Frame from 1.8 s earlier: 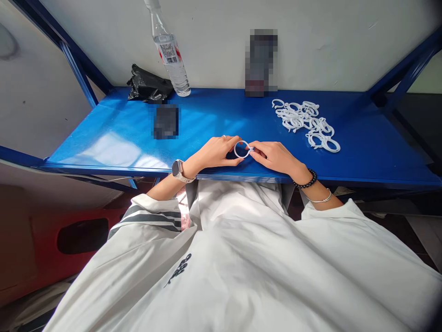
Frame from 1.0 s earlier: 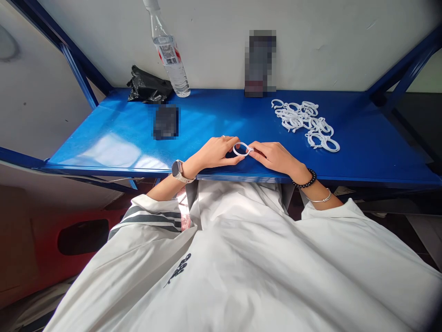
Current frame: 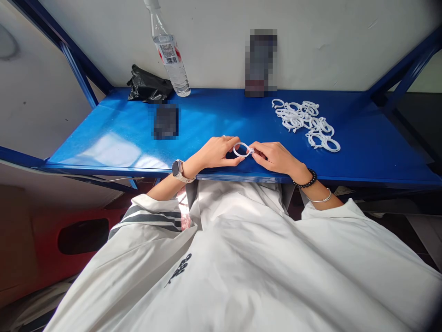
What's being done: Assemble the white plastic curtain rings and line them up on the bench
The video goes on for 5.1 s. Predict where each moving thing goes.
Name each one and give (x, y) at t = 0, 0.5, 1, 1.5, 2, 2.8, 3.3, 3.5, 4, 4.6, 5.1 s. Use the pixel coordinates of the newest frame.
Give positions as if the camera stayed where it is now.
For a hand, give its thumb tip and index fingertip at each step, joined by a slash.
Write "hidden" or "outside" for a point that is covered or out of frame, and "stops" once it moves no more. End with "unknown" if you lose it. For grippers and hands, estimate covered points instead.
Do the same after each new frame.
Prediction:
left hand: (245, 158)/(235, 152) (245, 159)/(234, 153) (247, 159)/(238, 149) (245, 158)/(243, 141) (243, 157)/(245, 140) (243, 156)/(243, 142) (245, 159)/(243, 144) (245, 160)/(242, 145) (245, 158)/(246, 141) (247, 156)/(243, 146) (246, 148)/(239, 159)
right hand: (252, 154)/(249, 155) (252, 153)/(248, 155) (253, 151)/(248, 152) (252, 151)/(248, 151) (252, 150)/(247, 148) (252, 149)/(245, 145) (253, 148)/(245, 148) (254, 148)/(245, 148) (254, 147)/(245, 148) (252, 149)/(248, 153) (250, 149)/(249, 160)

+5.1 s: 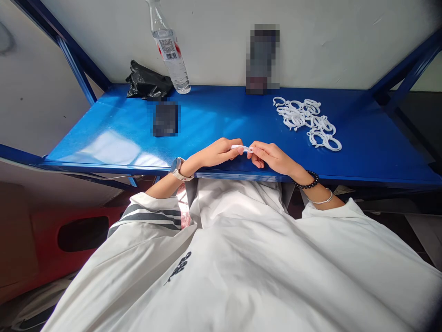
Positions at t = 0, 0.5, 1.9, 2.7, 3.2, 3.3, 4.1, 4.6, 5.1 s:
left hand: (247, 147)/(239, 158) (247, 143)/(242, 158) (245, 152)/(252, 142) (242, 151)/(251, 142) (244, 152)/(250, 142) (244, 153)/(251, 142) (242, 150)/(250, 144) (248, 157)/(249, 137) (248, 157)/(245, 141)
right hand: (251, 148)/(250, 158) (251, 142)/(253, 157) (251, 142)/(254, 156) (251, 143)/(255, 156) (252, 141)/(255, 156) (252, 142)/(254, 157) (251, 144)/(255, 156) (251, 143)/(251, 153) (250, 147)/(249, 149)

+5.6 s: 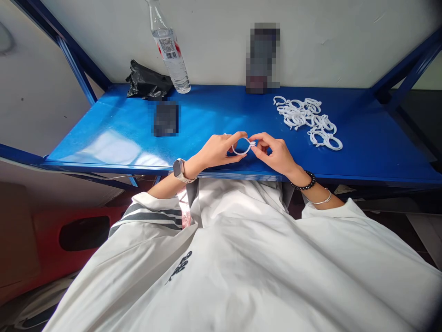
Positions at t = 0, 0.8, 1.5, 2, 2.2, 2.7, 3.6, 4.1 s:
left hand: (245, 154)/(247, 139) (246, 155)/(247, 139) (247, 157)/(247, 140) (248, 162)/(247, 144) (250, 162)/(248, 145) (248, 157)/(245, 146) (245, 142)/(232, 159) (245, 141)/(231, 159)
right hand: (251, 147)/(248, 143) (250, 147)/(251, 145) (250, 148)/(246, 147) (250, 150)/(250, 155) (250, 150)/(250, 155) (250, 149)/(249, 150) (248, 153)/(244, 152) (247, 155)/(244, 152)

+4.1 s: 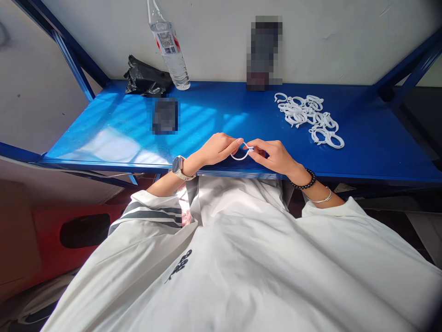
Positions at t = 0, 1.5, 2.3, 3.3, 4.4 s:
white plastic curtain ring: (240, 151) (241, 153) (245, 152) (251, 151) (254, 158)
left hand: (245, 138)/(231, 157) (251, 162)/(240, 151) (254, 154)/(236, 162) (256, 143)/(243, 164) (257, 156)/(240, 172)
right hand: (248, 153)/(245, 150) (247, 151)/(247, 151) (248, 153)/(252, 156) (258, 141)/(262, 156) (254, 157)/(260, 169)

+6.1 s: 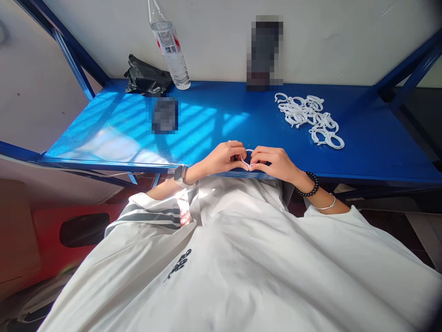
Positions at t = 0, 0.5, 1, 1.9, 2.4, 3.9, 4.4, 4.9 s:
left hand: (254, 168)/(241, 163) (254, 171)/(240, 166) (253, 176)/(240, 169) (253, 176)/(240, 170) (252, 167)/(245, 162) (255, 172)/(250, 154) stops
right hand: (248, 165)/(251, 169) (248, 168)/(251, 171) (247, 172)/(252, 175) (247, 173)/(251, 174) (250, 162)/(249, 164) (256, 152)/(255, 154) stops

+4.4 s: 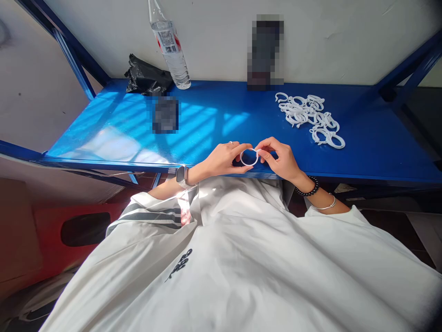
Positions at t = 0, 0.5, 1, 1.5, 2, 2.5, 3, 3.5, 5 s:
left hand: (253, 167)/(251, 151) (250, 166)/(250, 151) (251, 165)/(250, 149) (249, 166)/(251, 150) (249, 166)/(253, 150) (249, 167)/(254, 150) (248, 167)/(254, 151) (249, 168)/(254, 151) (250, 158)/(245, 153)

